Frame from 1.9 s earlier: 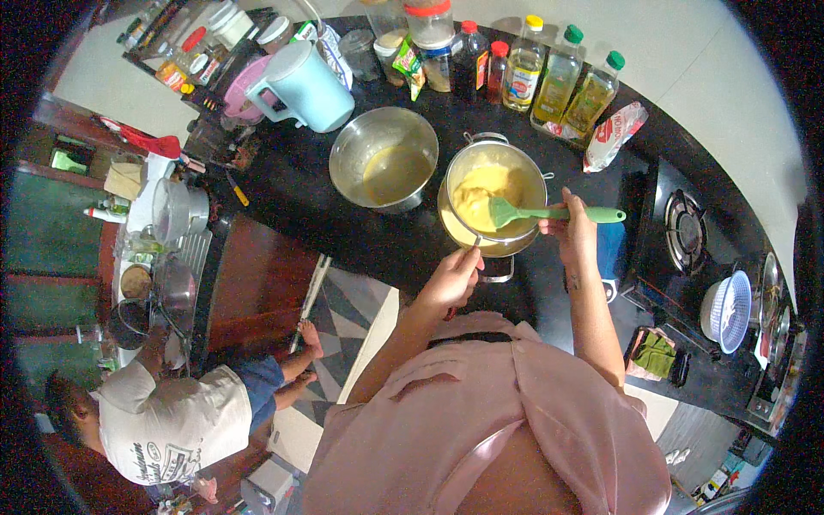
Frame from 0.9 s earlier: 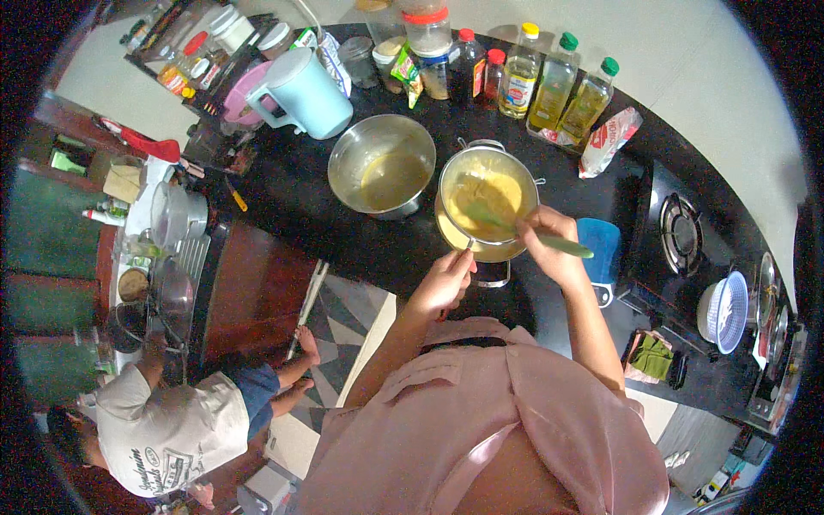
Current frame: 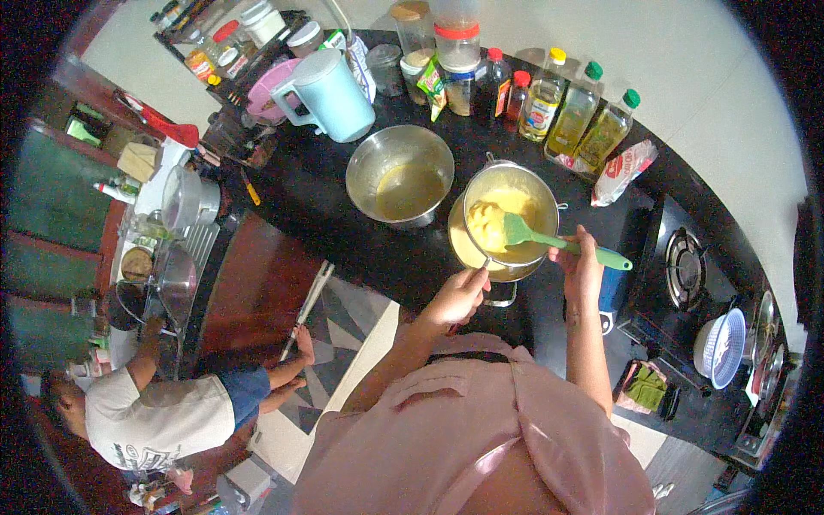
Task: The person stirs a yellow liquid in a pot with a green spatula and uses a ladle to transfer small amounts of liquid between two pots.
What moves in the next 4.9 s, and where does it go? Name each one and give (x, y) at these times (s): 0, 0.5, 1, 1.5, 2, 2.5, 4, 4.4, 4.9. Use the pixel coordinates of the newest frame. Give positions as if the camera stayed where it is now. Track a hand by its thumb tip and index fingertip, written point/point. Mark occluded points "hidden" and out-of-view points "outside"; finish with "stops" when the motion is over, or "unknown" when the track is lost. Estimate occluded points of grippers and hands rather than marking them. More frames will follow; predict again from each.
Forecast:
green silicone spatula: (564, 243) (540, 262) (536, 260) (563, 241) (565, 240) (550, 257) (574, 225) (571, 244) (584, 231)
right hand: (585, 228)/(571, 236) (543, 260)/(548, 264) (539, 260)/(544, 264) (563, 239)/(571, 245) (580, 221)/(566, 234) (566, 229)/(550, 248) (582, 213)/(573, 220) (575, 227)/(572, 238) (606, 203)/(587, 219)

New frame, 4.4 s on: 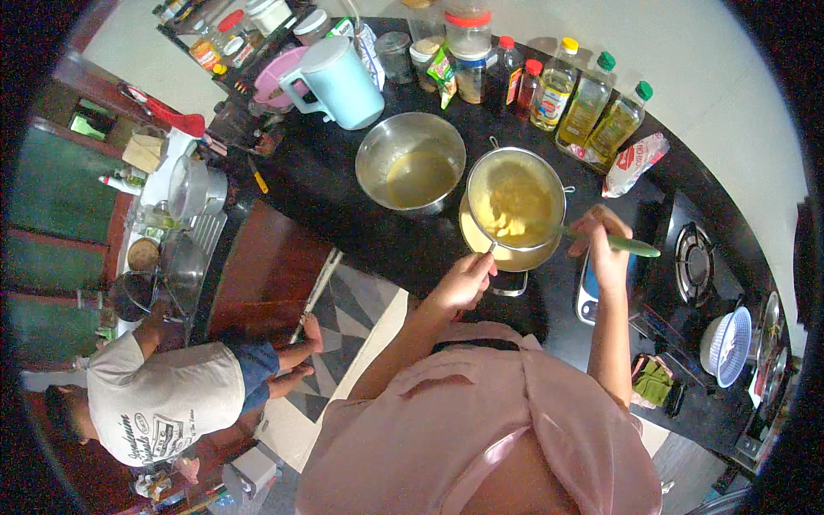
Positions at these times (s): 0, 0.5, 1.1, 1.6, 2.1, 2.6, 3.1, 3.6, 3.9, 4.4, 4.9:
green silicone spatula: (582, 237) (595, 224) (562, 230) (589, 219) (592, 225) (582, 230) (598, 214) (587, 237) (572, 230) (543, 247) (560, 236)
right hand: (586, 220)/(583, 231) (617, 197)/(597, 212) (568, 227)/(569, 232) (600, 208)/(588, 216) (604, 201)/(591, 215) (605, 213)/(589, 223) (611, 193)/(601, 204) (607, 218)/(594, 227) (598, 218)/(583, 225) (544, 243)/(550, 251) (567, 236)/(570, 242)

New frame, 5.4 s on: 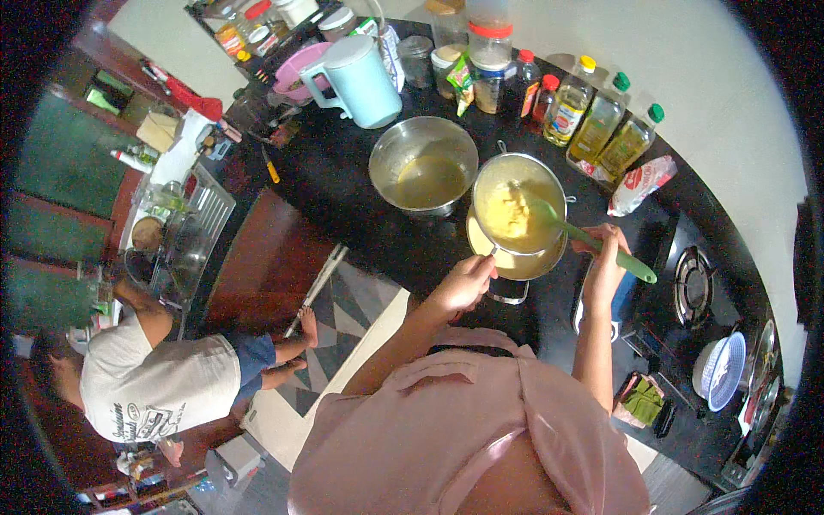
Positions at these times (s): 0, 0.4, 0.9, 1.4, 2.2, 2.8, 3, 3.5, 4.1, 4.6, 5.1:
green silicone spatula: (591, 241) (554, 263) (591, 245) (582, 232) (572, 236) (590, 234) (597, 237) (571, 251) (576, 256) (566, 253) (593, 250)
left hand: (490, 258)/(494, 276) (494, 261)/(494, 278) (495, 260)/(494, 280) (494, 261)/(494, 280) (507, 259)/(506, 277) (494, 262)/(497, 280) (495, 260)/(496, 281) (499, 266)/(498, 285) (498, 264)/(498, 282) (492, 260)/(493, 277) (500, 260)/(500, 276)
right hand: (610, 227)/(595, 232) (559, 252)/(560, 256) (611, 222)/(596, 237) (584, 224)/(583, 231) (583, 234)/(583, 238) (595, 220)/(590, 229) (606, 213)/(594, 227) (590, 237)/(570, 246) (580, 250)/(573, 253) (570, 245)/(569, 249) (612, 231)/(597, 242)

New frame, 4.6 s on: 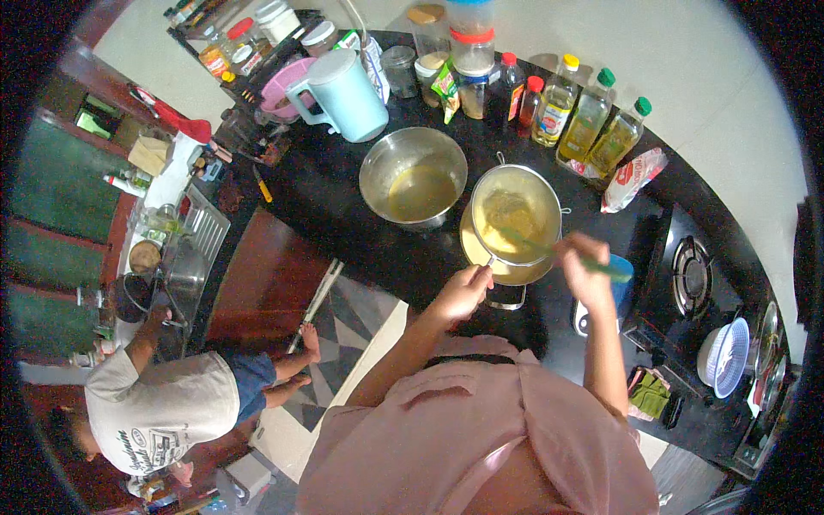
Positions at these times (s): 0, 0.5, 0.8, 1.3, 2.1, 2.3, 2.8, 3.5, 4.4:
green silicone spatula: (561, 255) (588, 250) (575, 239) (560, 259) (593, 231) (578, 253) (552, 250) (562, 256) (573, 243)
left hand: (488, 267)/(490, 284) (496, 266)/(497, 282) (499, 268)/(500, 285) (494, 267)/(496, 285) (492, 271)/(493, 288) (495, 266)/(496, 283) (503, 266)/(503, 286) (490, 272)/(490, 288) (505, 266)/(507, 285)
right hand: (565, 247)/(564, 251) (607, 230)/(593, 242) (596, 226)/(577, 233) (565, 258)/(562, 258) (597, 215)/(591, 228) (596, 238)/(584, 249) (556, 253)/(560, 251) (565, 247)/(560, 256) (595, 230)/(581, 238)

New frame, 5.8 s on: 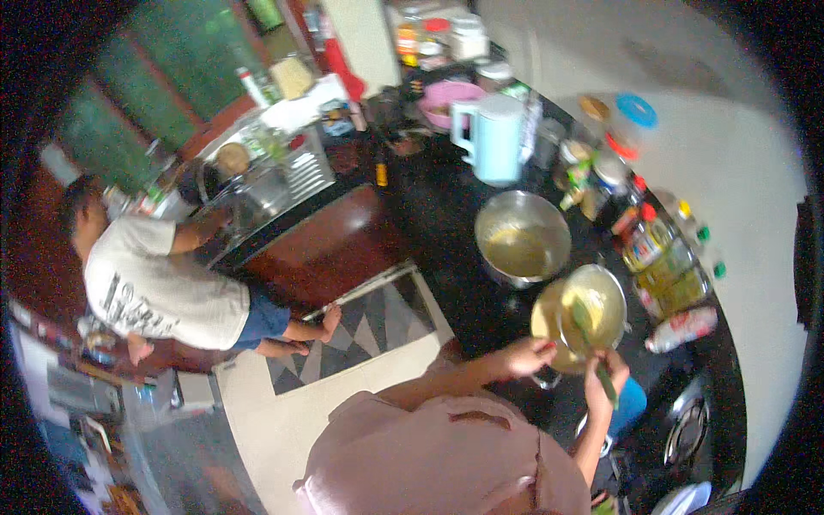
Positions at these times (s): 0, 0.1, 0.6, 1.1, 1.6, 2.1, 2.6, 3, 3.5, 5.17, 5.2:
green silicone spatula: (595, 350) (597, 354) (622, 362) (606, 345) (613, 343) (633, 342) (624, 345) (602, 363) (609, 362) (596, 363) (604, 361)
left hand: (555, 350)/(547, 358) (544, 348)/(538, 358) (541, 348)/(533, 357) (542, 349)/(534, 362) (542, 353)/(533, 363) (540, 345)/(533, 357) stops
right hand: (599, 356)/(598, 355) (599, 355)/(598, 356) (635, 358)/(621, 360) (608, 346)/(606, 345) (616, 344)/(615, 342) (641, 336)/(634, 340) (630, 341)/(623, 340) (605, 357)/(599, 359) (612, 354)/(607, 357) (598, 357)/(596, 357) (606, 355)/(602, 357)

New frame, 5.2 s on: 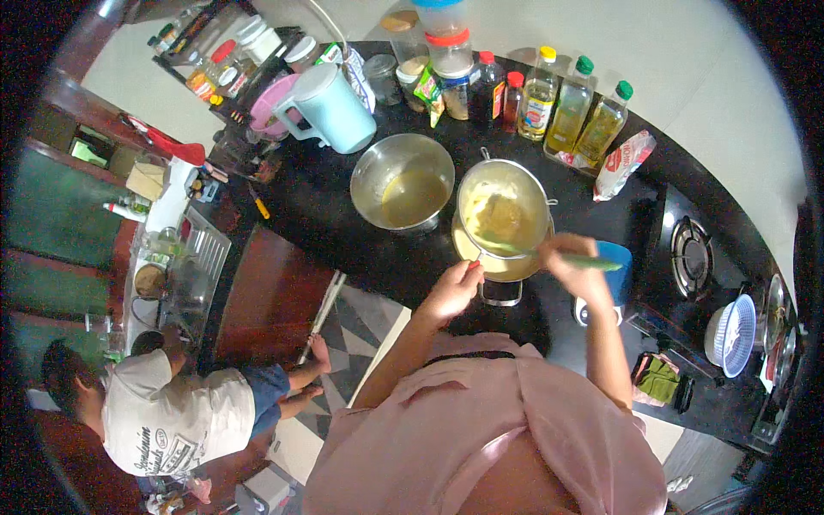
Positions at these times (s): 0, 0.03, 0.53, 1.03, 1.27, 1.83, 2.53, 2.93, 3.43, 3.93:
green silicone spatula: (548, 256) (556, 249) (566, 249) (533, 246) (570, 240) (566, 217) (579, 235) (561, 236) (568, 237) (588, 229)
right hand: (547, 249)/(546, 249) (554, 243)/(552, 246) (575, 239)/(567, 244) (536, 251)/(539, 249) (567, 235)/(564, 238) (568, 222)/(570, 223) (581, 222)/(575, 231) (577, 231)/(564, 232) (570, 230)/(565, 235) (583, 218)/(579, 228)

